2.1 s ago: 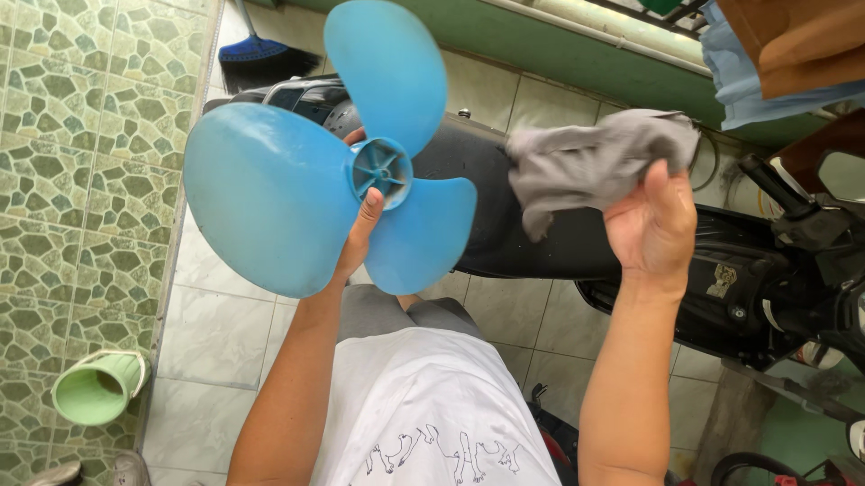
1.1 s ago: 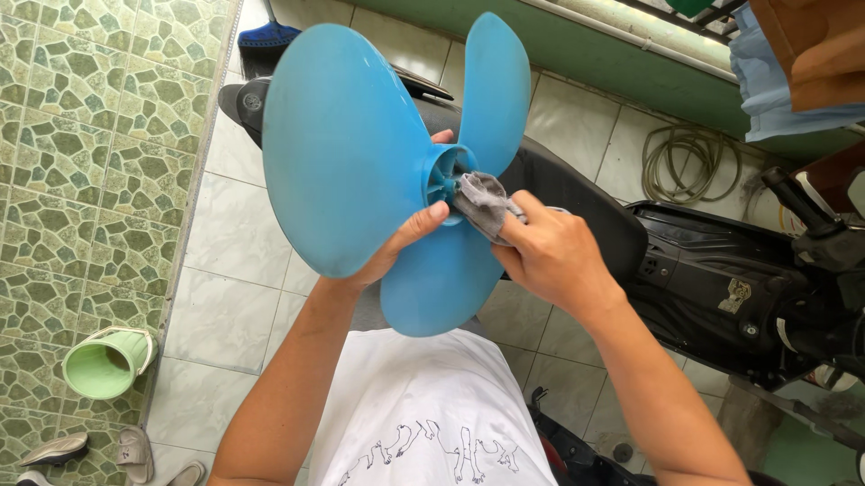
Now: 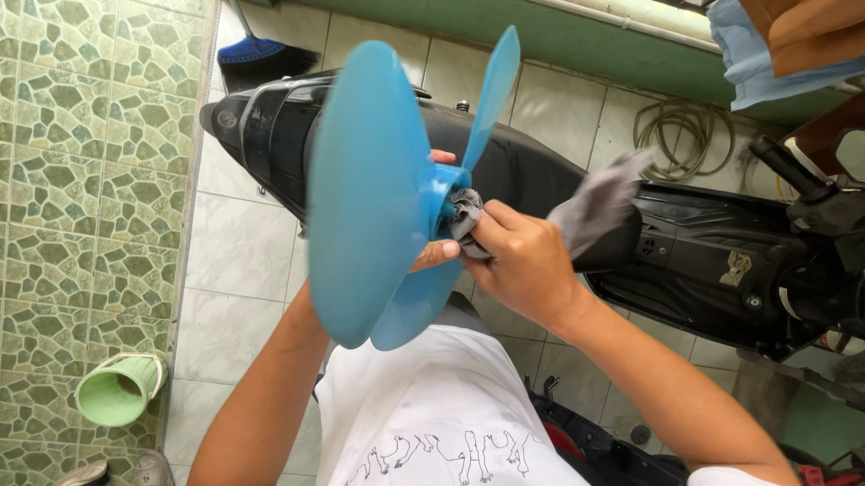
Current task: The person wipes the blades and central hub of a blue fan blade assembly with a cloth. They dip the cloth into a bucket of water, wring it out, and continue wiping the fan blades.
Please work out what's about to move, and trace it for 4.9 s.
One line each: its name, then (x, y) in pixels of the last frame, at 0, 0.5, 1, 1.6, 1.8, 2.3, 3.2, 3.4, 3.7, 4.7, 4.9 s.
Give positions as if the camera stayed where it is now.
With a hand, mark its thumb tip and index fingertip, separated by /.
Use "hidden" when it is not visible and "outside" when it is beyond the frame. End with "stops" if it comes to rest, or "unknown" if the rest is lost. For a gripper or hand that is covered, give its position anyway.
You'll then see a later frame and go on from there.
blue three-blade fan propeller: (443, 200) (444, 200) (444, 202) (425, 196) (447, 203) (436, 182) (468, 182) (474, 177) (479, 176) (451, 182) (449, 178)
gray cloth: (473, 223) (472, 232) (471, 229) (536, 212) (479, 219) (490, 220) (465, 218) (473, 212) (464, 252) (484, 190) (489, 208)
left hand: (465, 240)/(449, 161) (455, 236)/(441, 167) (446, 239)/(436, 182) (432, 226)/(424, 183) (444, 243)/(436, 198) (426, 207)/(413, 200) (449, 204)/(450, 207) (454, 213)/(459, 197) (454, 198)/(444, 214) (436, 227)/(427, 150) (430, 224)/(431, 153)
right hand: (464, 249)/(470, 232) (470, 259)/(459, 222) (471, 247)/(456, 225) (532, 219)/(529, 191) (500, 242)/(490, 220) (489, 217)/(482, 204) (468, 232)/(466, 214) (472, 226)/(468, 212) (484, 206)/(473, 199) (473, 181)/(481, 169) (490, 197)/(493, 183)

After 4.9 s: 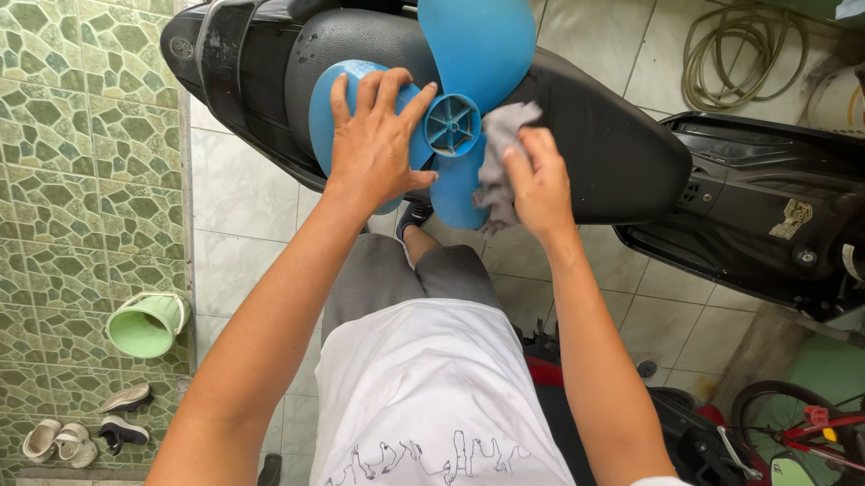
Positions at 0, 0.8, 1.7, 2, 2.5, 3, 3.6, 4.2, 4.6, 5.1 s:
gray cloth: (500, 165) (453, 141) (457, 171) (458, 157) (431, 208) (496, 176) (470, 193) (440, 192) (432, 187) (438, 161)
left hand: (429, 183)/(428, 92) (434, 162)/(425, 97) (441, 170)/(429, 104) (439, 168)/(430, 100) (433, 179)/(434, 108) (432, 174)/(433, 107) (434, 175)/(433, 107) (437, 172)/(435, 102) (421, 158)/(436, 106) (430, 172)/(441, 109)
right hand: (501, 151)/(507, 132) (445, 175)/(441, 143) (442, 189)/(450, 151) (452, 191)/(451, 153) (446, 179)/(443, 152) (444, 177)/(440, 160) (479, 172)/(481, 161) (440, 172)/(442, 163) (430, 165)/(425, 147) (430, 171)/(426, 160)

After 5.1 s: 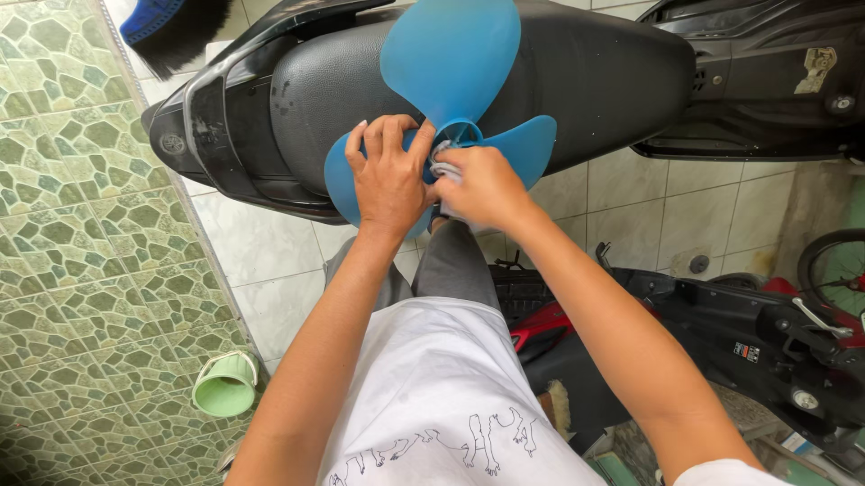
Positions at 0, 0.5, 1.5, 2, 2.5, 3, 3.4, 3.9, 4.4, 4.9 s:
gray cloth: (445, 169) (441, 163) (455, 166) (448, 192) (450, 192) (464, 190) (488, 180) (456, 171) (448, 169) (518, 182)
left hand: (440, 181)/(433, 120) (433, 166)/(433, 119) (435, 174)/(425, 130) (422, 163)/(436, 124) (422, 156)/(439, 124) (440, 186)/(443, 127) (448, 188)/(444, 121) (424, 156)/(440, 121) (429, 165)/(440, 121) (447, 181)/(448, 108)
right hand: (440, 182)/(433, 170) (428, 168)/(435, 164) (445, 178)/(467, 155) (451, 168)/(471, 135) (450, 172)/(462, 134) (468, 169)/(459, 124) (505, 154)/(505, 126) (460, 146)/(473, 114) (445, 144)/(474, 90) (562, 153)/(569, 133)

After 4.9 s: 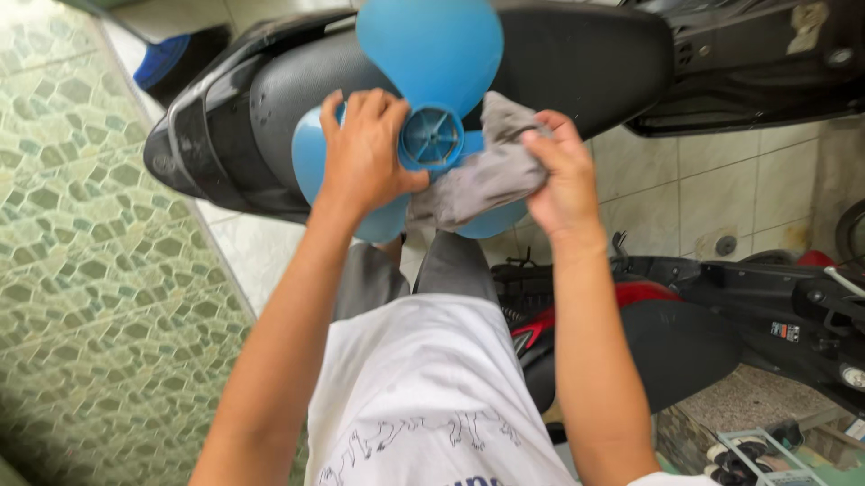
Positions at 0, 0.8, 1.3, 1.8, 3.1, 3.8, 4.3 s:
blue three-blade fan propeller: (432, 138) (423, 148) (431, 134) (432, 133) (420, 123) (414, 132) (411, 132)
gray cloth: (489, 170) (473, 136) (446, 115) (450, 135) (473, 138) (448, 125) (451, 127)
left hand: (420, 178)/(409, 108) (388, 177)/(422, 111) (396, 159)/(429, 100) (392, 150)/(432, 101) (387, 145)/(420, 83) (429, 162)/(375, 100) (436, 156)/(386, 102)
right hand: (526, 136)/(532, 116) (493, 153)/(486, 122) (448, 137)/(427, 119) (456, 151)/(413, 119) (446, 104)/(446, 76) (440, 123)/(406, 103) (431, 116)/(410, 103)

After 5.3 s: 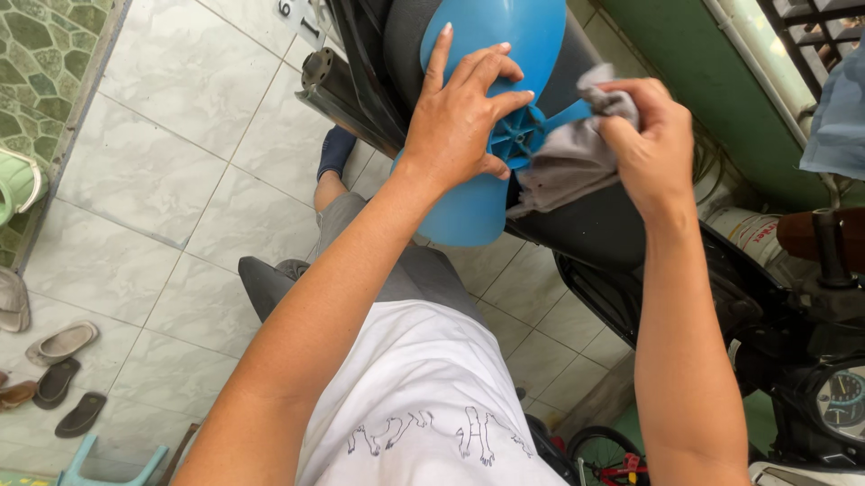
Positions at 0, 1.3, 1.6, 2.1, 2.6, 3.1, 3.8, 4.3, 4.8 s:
blue three-blade fan propeller: (515, 135) (513, 141) (510, 139) (508, 138) (510, 143) (513, 145) (506, 152) (500, 149) (496, 158)
gray cloth: (574, 155) (549, 146) (569, 166) (547, 140) (532, 168) (534, 161) (537, 160) (532, 165) (518, 184)
left hand: (503, 171)/(530, 102) (494, 175)/(525, 110) (496, 178)/(522, 111) (493, 170)/(519, 109) (492, 175)/(525, 114) (496, 178)/(527, 115) (490, 180)/(524, 123) (473, 184)/(515, 122) (471, 194)/(515, 133)
right hand: (604, 122)/(591, 95) (545, 160)/(544, 134) (574, 174)/(574, 141) (526, 179)/(507, 138) (545, 180)/(534, 121) (534, 175)/(537, 130) (542, 187)/(550, 160) (539, 166)/(560, 135) (515, 198)/(533, 158)

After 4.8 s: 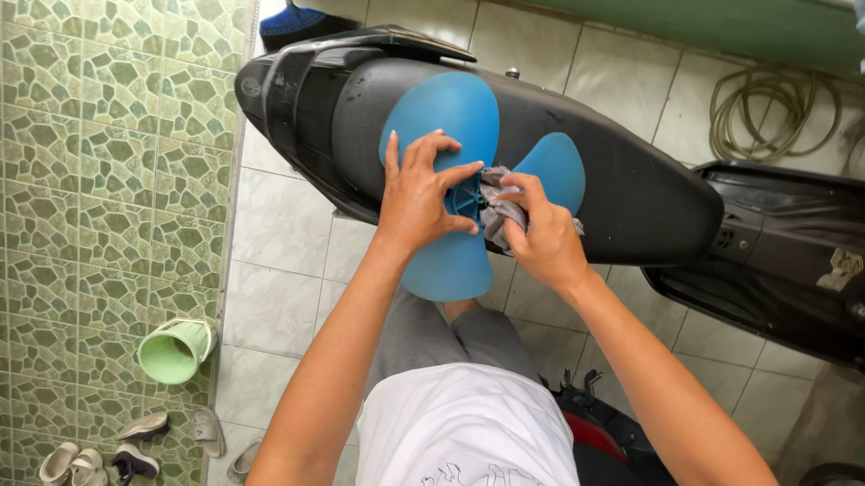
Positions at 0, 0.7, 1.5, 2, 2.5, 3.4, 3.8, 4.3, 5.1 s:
blue three-blade fan propeller: (474, 197) (476, 205) (450, 251) (467, 253) (461, 240) (482, 255) (480, 253) (489, 250) (458, 231)
gray cloth: (503, 211) (508, 236) (609, 264) (520, 255) (521, 255) (487, 259) (498, 247) (513, 209) (632, 256)
left hand: (468, 235)/(478, 171) (474, 226)/(431, 180) (462, 310)/(448, 198) (456, 341)/(441, 221) (441, 287)/(445, 197) (455, 291)/(461, 222) (494, 309)/(489, 241) (505, 286)/(489, 199) (455, 284)/(460, 180)
right hand: (508, 224)/(504, 184) (489, 229)/(498, 199) (662, 287)/(681, 233) (476, 300)/(467, 246) (533, 259)/(554, 221) (502, 256)/(484, 218) (535, 234)/(526, 221) (532, 227)/(541, 211) (677, 258)/(651, 198)

